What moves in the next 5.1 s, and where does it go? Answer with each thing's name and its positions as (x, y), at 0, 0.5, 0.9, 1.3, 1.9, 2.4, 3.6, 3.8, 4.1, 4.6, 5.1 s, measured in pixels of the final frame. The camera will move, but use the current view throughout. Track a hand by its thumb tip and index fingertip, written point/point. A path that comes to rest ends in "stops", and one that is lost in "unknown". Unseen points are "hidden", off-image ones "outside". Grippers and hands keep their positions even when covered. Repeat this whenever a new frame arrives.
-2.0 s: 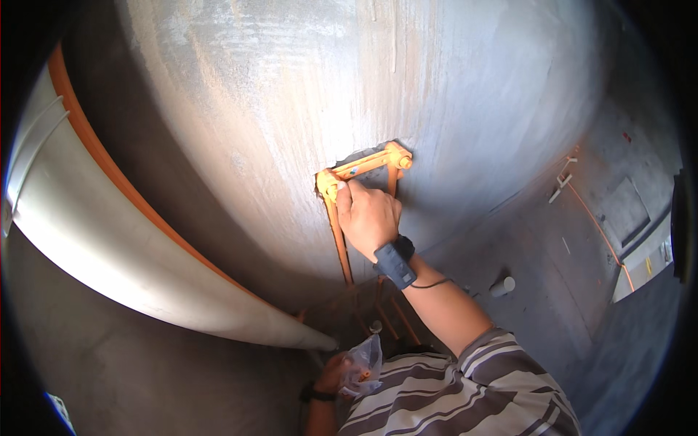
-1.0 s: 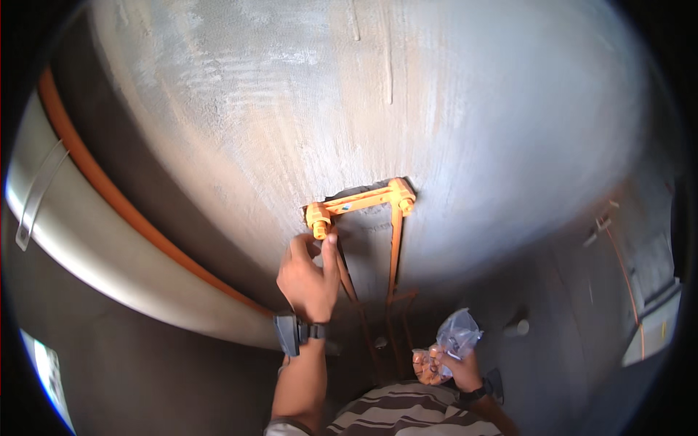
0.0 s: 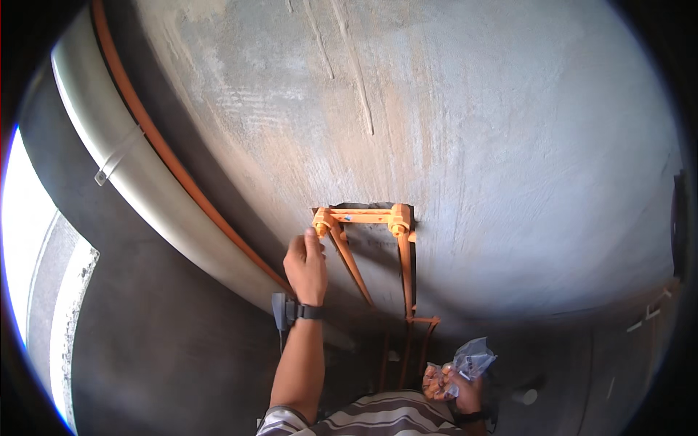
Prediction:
clear plastic bag of orange pipe plugs: (458, 370) (459, 366) (458, 364) (458, 362) (455, 362) (457, 368) (440, 364) stops
orange threaded pipe plug: (321, 230) (325, 230) (326, 228) (328, 228) (327, 226) (327, 231) (329, 233) (331, 232) stops
left hand: (319, 234)/(316, 239) (327, 237)/(316, 231) (329, 231)/(320, 230) (328, 233)/(324, 229) (325, 230)/(317, 222) (326, 236)/(320, 233) (329, 231)/(320, 245) (329, 231)/(321, 245) (329, 237)/(315, 244) (318, 226)/(335, 242) (326, 227)/(338, 246)
right hand: (452, 373)/(458, 363) (453, 370)/(461, 359) (450, 368)/(458, 358) (449, 367)/(457, 357) (449, 364)/(456, 355) (448, 368)/(453, 361) (438, 371)/(442, 363) stops

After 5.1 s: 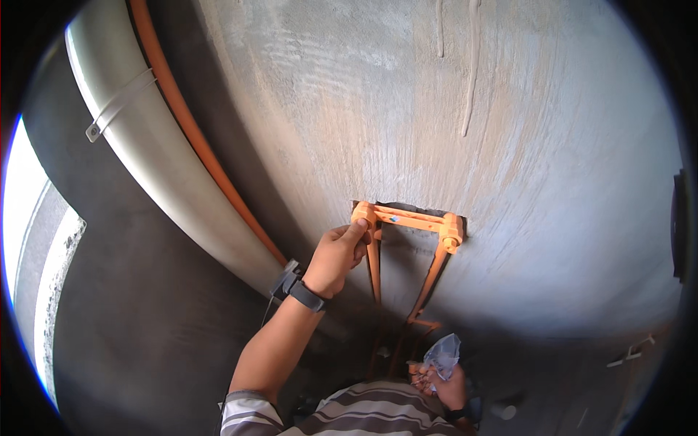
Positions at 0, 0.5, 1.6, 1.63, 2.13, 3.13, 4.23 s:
clear plastic bag of orange pipe plugs: (436, 363) (429, 360) (309, 350) (309, 350) (310, 346) (311, 345) (321, 350)
orange threaded pipe plug: (362, 225) (363, 224) (376, 222) (375, 223) (381, 222) (378, 227) (370, 206)
left hand: (362, 219)/(371, 240) (364, 226)/(378, 242) (307, 341)/(313, 342) (305, 342)/(311, 342) (303, 337)/(309, 338) (307, 338)/(312, 339) (318, 343)/(322, 343)
right hand: (432, 373)/(437, 362) (428, 370)/(433, 360) (362, 228)/(384, 241) (365, 226)/(384, 240) (371, 223)/(383, 240) (371, 229)/(378, 249) (390, 331)/(393, 341)

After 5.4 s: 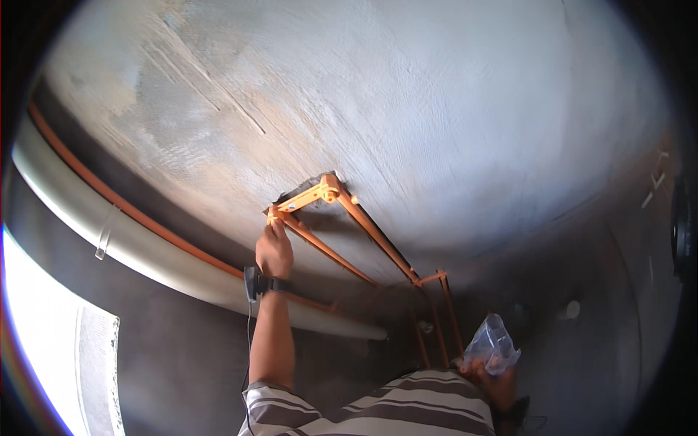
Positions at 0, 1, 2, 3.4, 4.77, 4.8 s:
clear plastic bag of orange pipe plugs: (490, 348) (573, 387) (618, 323) hidden hidden hidden
left hand: (278, 219)/(279, 229) (386, 383)/(391, 378) (482, 351)/(479, 356) outside/(591, 424) unknown
right hand: (480, 375)/(488, 364) (572, 385)/(577, 382) (614, 326)/(617, 319) unknown

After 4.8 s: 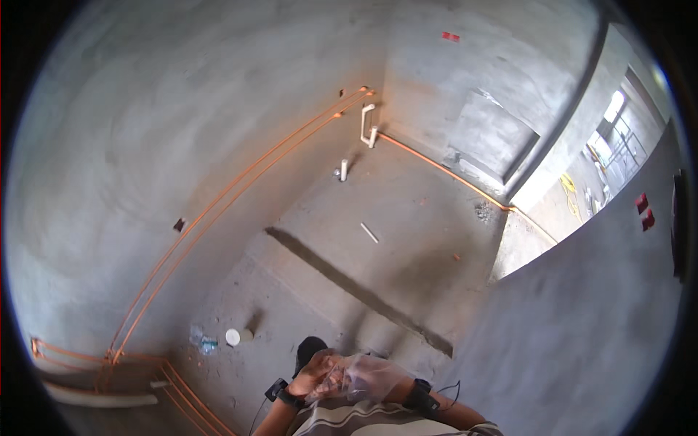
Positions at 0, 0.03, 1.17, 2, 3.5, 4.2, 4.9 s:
clear plastic bag of orange pipe plugs: (351, 378) (357, 371) (500, 194) (559, 195) (627, 275) (646, 329) (643, 366)
left hand: (329, 360)/(334, 350) (334, 354)/(338, 346) (492, 191)/(493, 192) (562, 197)/(559, 200) (626, 283)/(624, 283) (647, 329)/(644, 332) unknown
right hand: (355, 382)/(351, 375) (357, 375)/(354, 370) (500, 192)/(499, 194) (559, 185)/(557, 184) (631, 273)/(631, 277) (652, 334)/(651, 334) unknown

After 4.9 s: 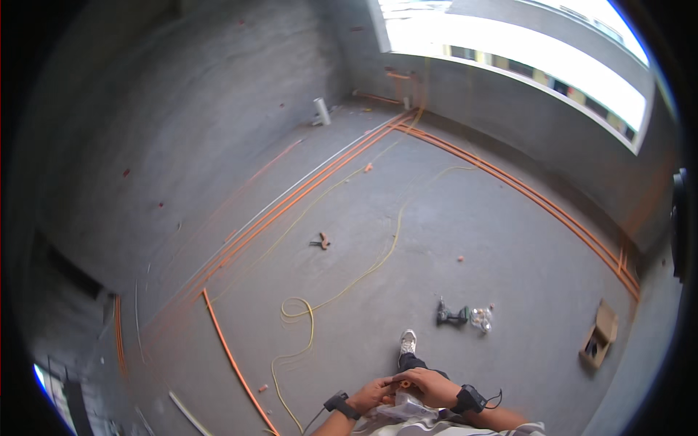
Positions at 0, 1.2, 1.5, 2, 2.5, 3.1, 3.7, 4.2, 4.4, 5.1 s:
clear plastic bag of orange pipe plugs: (404, 408) (363, 154) (366, 121) (373, 91) (375, 77) (371, 64) (373, 57) (375, 54) (378, 54) (383, 80)
orange threaded pipe plug: (406, 384) (410, 140) (396, 99) (390, 70) (402, 72) (402, 64) (400, 77) (402, 79) (406, 83) (424, 87)
orange threaded pipe plug: hidden (358, 150) (362, 119) (372, 91) (374, 77) (373, 64) (377, 59) (380, 56) (382, 58) (387, 85)
left hand: (397, 381)/(404, 384) (359, 149)/(364, 151) (362, 119)/(364, 121) (372, 90)/(375, 91) (375, 76)/(377, 79) (373, 63)/(375, 65) (377, 57)/(379, 59) (381, 56)/(382, 58) (382, 57)/(383, 58) (386, 84)/(387, 86)
right hand: (404, 390)/(397, 380) (410, 140)/(414, 138) (396, 99)/(398, 98) (391, 70)/(392, 70) (402, 71)/(403, 73) (402, 64)/(403, 65) (400, 76)/(401, 77) (402, 78)/(403, 80) (405, 82)/(407, 84) (423, 87)/(424, 88)

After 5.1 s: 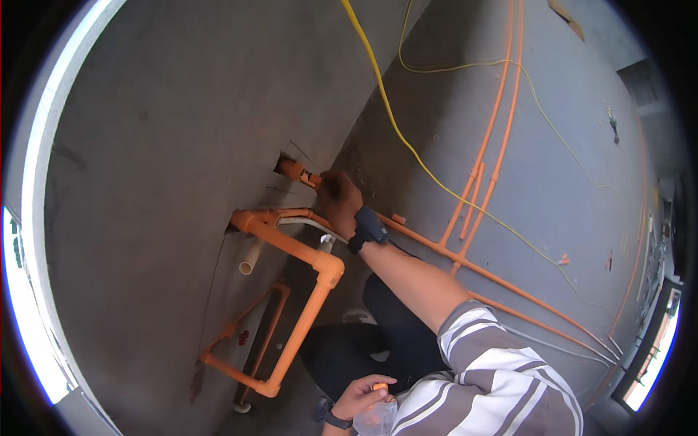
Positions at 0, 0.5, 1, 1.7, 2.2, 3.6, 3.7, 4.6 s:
clear plastic bag of orange pipe plugs: (375, 420) (373, 381) (377, 377) (372, 379) stops
orange threaded pipe plug: (312, 180) (308, 177) (307, 173) (303, 175) (305, 172) (308, 170) (308, 170) (315, 166)
orange threaded pipe plug: (380, 387) (369, 352) (371, 347) (365, 349) stops
left hand: (385, 392)/(394, 381) (374, 354)/(380, 346) (377, 349)/(382, 340) (372, 352)/(376, 342) (370, 353)/(374, 344) (368, 352)/(372, 343) stops
right hand: (321, 185)/(326, 176) (311, 181)/(314, 171) (310, 175)/(314, 167) (309, 163)/(307, 172) (305, 173)/(312, 165) (317, 160)/(318, 176) (313, 161)/(314, 180) (316, 162)/(316, 173)

